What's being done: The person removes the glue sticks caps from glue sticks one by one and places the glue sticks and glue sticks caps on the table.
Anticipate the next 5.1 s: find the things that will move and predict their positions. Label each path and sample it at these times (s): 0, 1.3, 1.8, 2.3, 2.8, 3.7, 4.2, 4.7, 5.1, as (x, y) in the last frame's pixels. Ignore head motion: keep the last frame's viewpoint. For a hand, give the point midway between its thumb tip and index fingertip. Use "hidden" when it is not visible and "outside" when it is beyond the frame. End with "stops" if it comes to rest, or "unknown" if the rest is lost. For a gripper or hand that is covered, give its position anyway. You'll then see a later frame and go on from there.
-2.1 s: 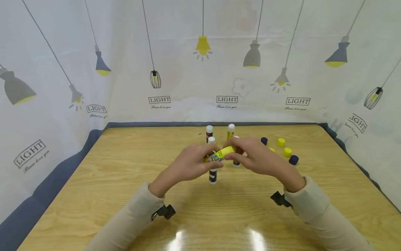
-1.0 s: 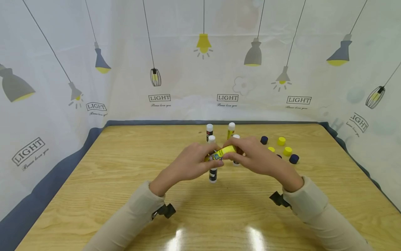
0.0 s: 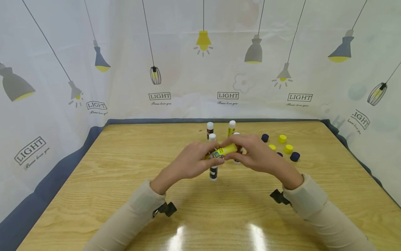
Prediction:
yellow glue stick: (217, 153) (217, 153) (218, 153) (218, 153) (219, 153) (216, 151) (213, 144) (217, 149) (217, 149)
yellow glue stick cap: (231, 148) (231, 148) (231, 148) (232, 148) (233, 149) (249, 135) (254, 132) (252, 134) (248, 135)
left hand: (223, 156) (222, 157) (223, 157) (224, 155) (225, 152) (221, 151) (218, 146) (222, 149) (221, 149)
right hand: (222, 152) (223, 153) (223, 153) (223, 152) (224, 152) (240, 139) (245, 135) (242, 137) (241, 138)

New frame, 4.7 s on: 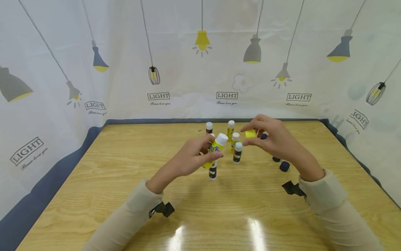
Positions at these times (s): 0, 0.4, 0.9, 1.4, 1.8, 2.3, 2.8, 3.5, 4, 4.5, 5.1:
yellow glue stick: (216, 149) (215, 149) (217, 151) (218, 154) (219, 154) (219, 154) stops
yellow glue stick cap: (251, 134) (247, 135) (246, 134) (244, 136) (244, 136) (241, 140) (243, 139) (242, 140) (241, 142) (243, 141) (245, 140)
left hand: (220, 150) (220, 150) (222, 152) (224, 155) (224, 155) (225, 156) stops
right hand: (241, 137) (239, 138) (240, 137) (238, 138) (238, 137) (234, 144) (237, 142) (235, 143) (234, 145) (235, 144) (237, 142)

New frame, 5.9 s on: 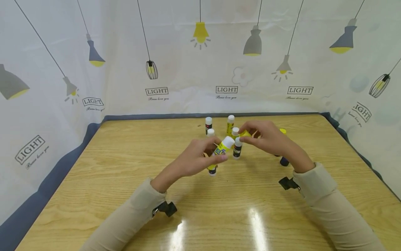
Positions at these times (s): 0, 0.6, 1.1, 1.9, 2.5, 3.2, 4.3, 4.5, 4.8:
yellow glue stick: (220, 151) (221, 148) (226, 146) (243, 144) (241, 163) (237, 161) (240, 159) stops
yellow glue stick cap: (245, 135) (246, 135) (250, 133) (256, 129) (263, 125) (289, 125) (297, 146) (301, 149) (304, 151)
left hand: (226, 152) (226, 148) (231, 145) (245, 142) (239, 159) (239, 155) (246, 145) (237, 145) (218, 140)
right hand: (238, 137) (239, 137) (243, 135) (249, 132) (255, 129) (279, 129) (292, 144) (296, 146) (299, 150)

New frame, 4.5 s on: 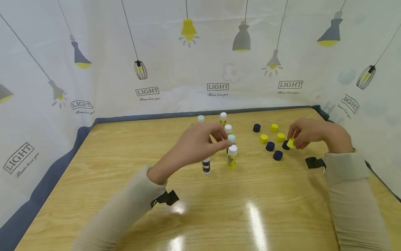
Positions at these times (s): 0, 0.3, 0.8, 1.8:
yellow glue stick cap: (291, 144) (294, 146) (294, 153) (294, 154)
left hand: (229, 143) (209, 139) (193, 128) (193, 130)
right hand: (288, 141) (291, 145) (289, 151) (271, 132)

